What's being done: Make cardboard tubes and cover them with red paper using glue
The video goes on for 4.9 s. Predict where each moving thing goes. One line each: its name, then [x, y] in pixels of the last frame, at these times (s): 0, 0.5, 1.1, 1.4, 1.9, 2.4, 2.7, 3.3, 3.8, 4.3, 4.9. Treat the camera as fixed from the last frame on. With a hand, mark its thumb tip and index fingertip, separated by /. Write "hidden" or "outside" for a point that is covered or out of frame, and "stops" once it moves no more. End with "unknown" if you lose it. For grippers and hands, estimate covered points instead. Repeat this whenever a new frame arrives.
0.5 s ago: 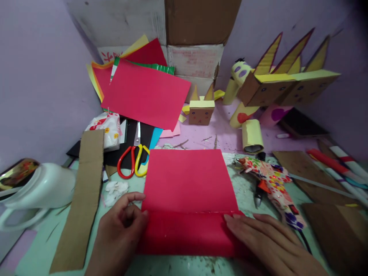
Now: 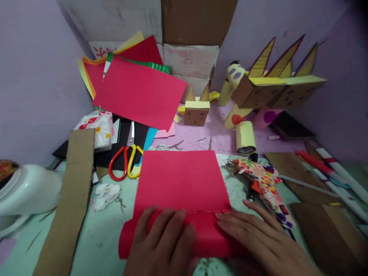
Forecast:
red paper sheet rolled around a cardboard tube: [179, 205] [178, 204] [180, 199] [180, 201] [183, 198] [180, 204] [181, 212] [172, 199] [177, 202] stops
left hand: [188, 245]/[191, 231] [191, 241]/[192, 223] [188, 232]/[193, 215] [192, 234]/[193, 217] [193, 231]/[193, 217] [118, 214]/[118, 199] [130, 242]/[123, 253] [213, 235]/[215, 224] [215, 230]/[216, 228] [213, 232]/[217, 234] [215, 233]/[217, 235]
right hand: [242, 244]/[217, 228] [244, 240]/[216, 223] [236, 235]/[214, 212] [233, 235]/[213, 212] [227, 232]/[212, 210] [226, 230]/[212, 208] [224, 232]/[210, 209] [224, 232]/[210, 206] [225, 242]/[216, 207] [226, 241]/[216, 217] [226, 243]/[216, 215]

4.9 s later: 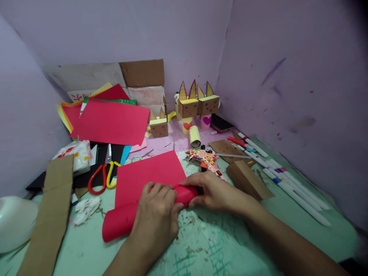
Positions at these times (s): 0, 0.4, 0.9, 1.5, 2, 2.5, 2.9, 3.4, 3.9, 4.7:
red paper sheet rolled around a cardboard tube: [145, 189] [145, 188] [145, 188] [146, 189] [146, 189] [146, 189] [145, 190] [145, 191] [146, 192] [154, 187]
left hand: [176, 200]/[178, 203] [175, 202]/[179, 202] [175, 202]/[179, 203] [175, 201]/[178, 200] [175, 200]/[180, 197] [175, 201]/[180, 195] [176, 201]/[181, 195] [176, 202]/[181, 197] [175, 207]/[180, 197] [158, 216]/[172, 202]
right hand: [187, 210]/[179, 192] [188, 210]/[178, 189] [187, 210]/[178, 188] [187, 210]/[178, 188] [187, 211]/[178, 189] [187, 208]/[179, 188] [187, 207]/[179, 186] [188, 210]/[179, 189] [190, 213]/[178, 184] [207, 224]/[170, 201]

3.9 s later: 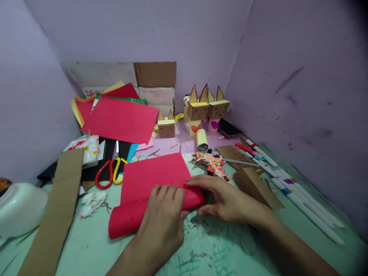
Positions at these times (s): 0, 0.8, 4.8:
red paper sheet rolled around a cardboard tube: [152, 190] [162, 187] [131, 230]
left hand: [180, 208]/[186, 198] [165, 216]/[180, 203] [110, 171]/[104, 169]
right hand: [196, 215]/[185, 186] [215, 228]/[178, 202] [203, 192]/[194, 180]

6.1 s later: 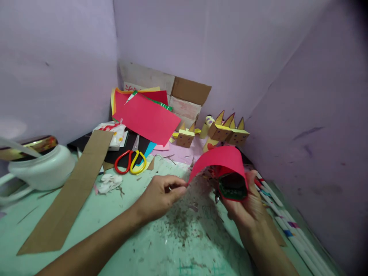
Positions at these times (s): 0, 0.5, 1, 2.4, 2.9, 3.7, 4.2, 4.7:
red paper sheet rolled around a cardboard tube: [224, 169] [218, 170] [221, 168] [228, 117] [220, 136] [226, 147] [236, 147] [237, 147]
scissors with red and yellow handles: [133, 156] [133, 156] [134, 155] [160, 191] [165, 188] [174, 190] stops
left hand: [185, 189]/[187, 190] [171, 186]/[175, 179] [135, 164]/[134, 158] [173, 209]/[180, 186] [166, 215]/[180, 188] [168, 201]/[179, 181] [166, 201]/[179, 183] [167, 198]/[178, 182]
right hand: [256, 173]/[240, 162] [247, 175]/[233, 164] [248, 166]/[229, 156] [248, 99]/[240, 97] [230, 134]/[223, 125] [235, 157]/[228, 148] [241, 162]/[237, 148] [240, 161]/[238, 147]

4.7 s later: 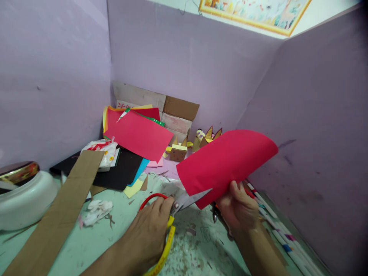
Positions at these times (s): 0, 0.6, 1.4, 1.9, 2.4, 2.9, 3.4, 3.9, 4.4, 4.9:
red paper sheet rolled around a cardboard tube: [228, 163] [227, 164] [215, 170] [214, 170] [206, 172] [198, 164] [201, 167] [200, 169] [198, 170] [197, 173]
left hand: [164, 223]/[174, 203] [159, 221]/[173, 202] [159, 220]/[173, 200] [154, 221]/[172, 200] [156, 220]/[169, 200] [152, 220]/[169, 202] [154, 218]/[167, 202] [152, 221]/[168, 203] stops
right hand: [233, 179]/[230, 163] [232, 179]/[230, 163] [217, 185]/[216, 166] [214, 188]/[214, 167] [207, 192]/[204, 170] [204, 192]/[203, 173] [201, 194]/[200, 173] [200, 193]/[200, 172] [195, 198]/[194, 178] [196, 198]/[195, 179]

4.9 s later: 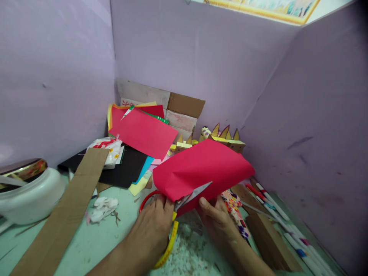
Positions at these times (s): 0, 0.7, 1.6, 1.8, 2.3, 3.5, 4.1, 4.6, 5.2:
red paper sheet rolled around a cardboard tube: [203, 172] [204, 174] [202, 175] [202, 175] [201, 176] [210, 187] [211, 193] [208, 199] [211, 203]
scissors with red and yellow handles: [175, 209] [175, 209] [175, 212] [175, 212] [175, 211] [177, 225] [176, 224] [177, 224] [174, 227]
left hand: [156, 217]/[172, 204] [161, 220]/[177, 194] [157, 218]/[173, 202] [155, 219]/[173, 203] [158, 221]/[173, 203] [186, 240]/[192, 220] [183, 239]/[189, 225] [183, 240]/[189, 235] [176, 233]/[176, 242]
right hand: [203, 198]/[201, 178] [205, 190]/[207, 173] [205, 190]/[208, 170] [205, 189]/[208, 170] [206, 189]/[206, 171] [222, 190]/[210, 178] [227, 193]/[211, 179] [226, 192]/[219, 190] [225, 202]/[209, 181]

